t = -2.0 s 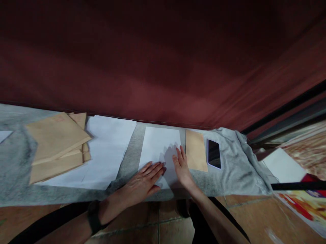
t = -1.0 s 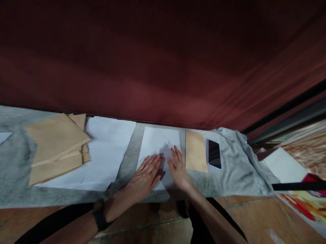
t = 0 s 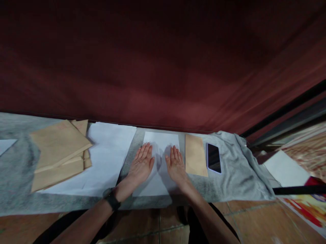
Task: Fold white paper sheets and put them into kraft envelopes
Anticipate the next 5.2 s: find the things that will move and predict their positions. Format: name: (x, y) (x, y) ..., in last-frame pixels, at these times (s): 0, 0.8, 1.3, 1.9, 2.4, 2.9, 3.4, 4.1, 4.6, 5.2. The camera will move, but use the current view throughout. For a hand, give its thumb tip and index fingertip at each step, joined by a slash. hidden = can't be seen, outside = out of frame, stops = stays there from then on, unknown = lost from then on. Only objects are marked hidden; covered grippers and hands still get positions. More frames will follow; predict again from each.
left hand: (152, 159)/(151, 147) (153, 144)/(150, 135) (153, 149)/(151, 137) (159, 182)/(160, 166) (157, 184)/(158, 166) (158, 185)/(157, 167) (156, 184)/(157, 167) (146, 179)/(145, 163) (151, 186)/(154, 169) (145, 178)/(151, 176)
right hand: (167, 158)/(170, 149) (165, 143)/(170, 136) (168, 151)/(172, 143) (161, 178)/(164, 162) (164, 177)/(168, 161) (170, 182)/(172, 167) (174, 190)/(178, 175) (178, 194)/(182, 177) (181, 192)/(182, 176) (180, 192)/(177, 176)

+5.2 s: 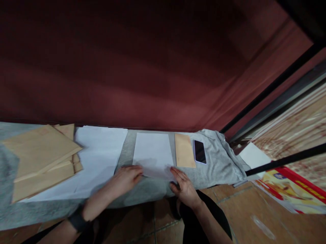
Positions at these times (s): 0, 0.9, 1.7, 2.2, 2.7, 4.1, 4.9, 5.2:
white paper sheet: (153, 157) (152, 144) (151, 150) stops
left hand: (140, 175)/(145, 174) (138, 146)/(137, 136) (136, 152)/(138, 143) (146, 162)/(150, 151) (144, 159)/(141, 149) (146, 151)/(148, 142) (141, 147)/(135, 140) (149, 145)/(148, 138)
right hand: (173, 184)/(170, 170) (168, 150)/(169, 144) (168, 152)/(168, 146) (149, 160)/(150, 150) (154, 160)/(160, 150) (151, 150)/(154, 143) (160, 149)/(167, 143) (157, 146)/(159, 139)

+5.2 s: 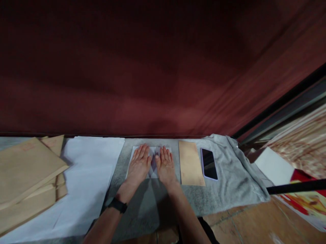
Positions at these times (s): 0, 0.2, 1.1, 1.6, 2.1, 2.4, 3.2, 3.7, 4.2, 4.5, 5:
left hand: (148, 157)/(147, 148) (151, 160)/(153, 151) (144, 158)/(140, 148) (139, 157)/(133, 148) (134, 159)/(129, 148) (137, 154)/(136, 146) unknown
right hand: (158, 158)/(161, 149) (153, 157)/(154, 150) (160, 156)/(166, 148) (162, 157)/(170, 150) (147, 170)/(154, 155) (145, 172)/(149, 158) (170, 161)/(173, 153) (165, 166)/(167, 156) (148, 177)/(152, 163) (150, 177)/(155, 163) (157, 175)/(165, 161)

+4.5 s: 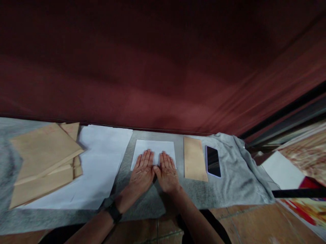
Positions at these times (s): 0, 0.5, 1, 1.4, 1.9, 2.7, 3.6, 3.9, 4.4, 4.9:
left hand: (151, 167)/(152, 155) (147, 165)/(144, 152) (145, 161)/(139, 151) (153, 159)/(156, 148) (150, 155)/(151, 144) (145, 152)/(141, 143) (152, 152)/(154, 143) (152, 151)/(150, 142) (148, 151)/(144, 141) (146, 152)/(140, 142)
right hand: (155, 168)/(160, 155) (162, 167)/(170, 154) (165, 163)/(173, 153) (154, 155)/(156, 146) (156, 154)/(160, 145) (166, 154)/(172, 145) (156, 149)/(157, 142) (158, 149)/(161, 142) (164, 149)/(170, 142) (166, 151)/(174, 144)

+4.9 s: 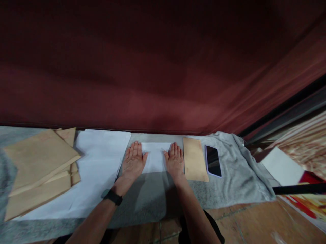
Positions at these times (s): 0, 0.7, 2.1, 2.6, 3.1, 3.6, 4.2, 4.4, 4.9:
left hand: (146, 154)/(139, 144) (153, 173)/(157, 159) (156, 177)/(155, 162) (155, 179)/(156, 164) (154, 176)/(149, 161) (150, 172)/(143, 157) (154, 167)/(156, 155) (155, 163)/(156, 152) (154, 157)/(155, 147)
right hand: (166, 152)/(173, 145) (154, 167)/(155, 155) (162, 171)/(163, 157) (158, 174)/(161, 160) (161, 173)/(166, 159) (163, 173)/(168, 158) (155, 165)/(157, 154) (156, 162)/(157, 152) (156, 155)/(157, 148)

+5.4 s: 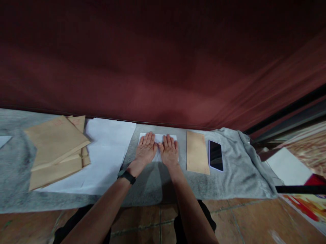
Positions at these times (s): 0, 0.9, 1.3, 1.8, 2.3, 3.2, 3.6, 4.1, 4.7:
left hand: (154, 145)/(154, 135) (150, 145)/(146, 136) (149, 146)/(144, 136) (150, 146)/(147, 137) (156, 147)/(159, 138) (154, 144)/(153, 135) (152, 144)/(149, 134) (151, 145)/(145, 136) (155, 159)/(157, 147)
right hand: (160, 144)/(164, 137) (166, 145)/(174, 138) (167, 146)/(177, 139) (167, 145)/(174, 139) (158, 143)/(160, 137) (162, 142)/(167, 135) (166, 143)/(172, 137) (168, 145)/(175, 138) (158, 155)/(161, 144)

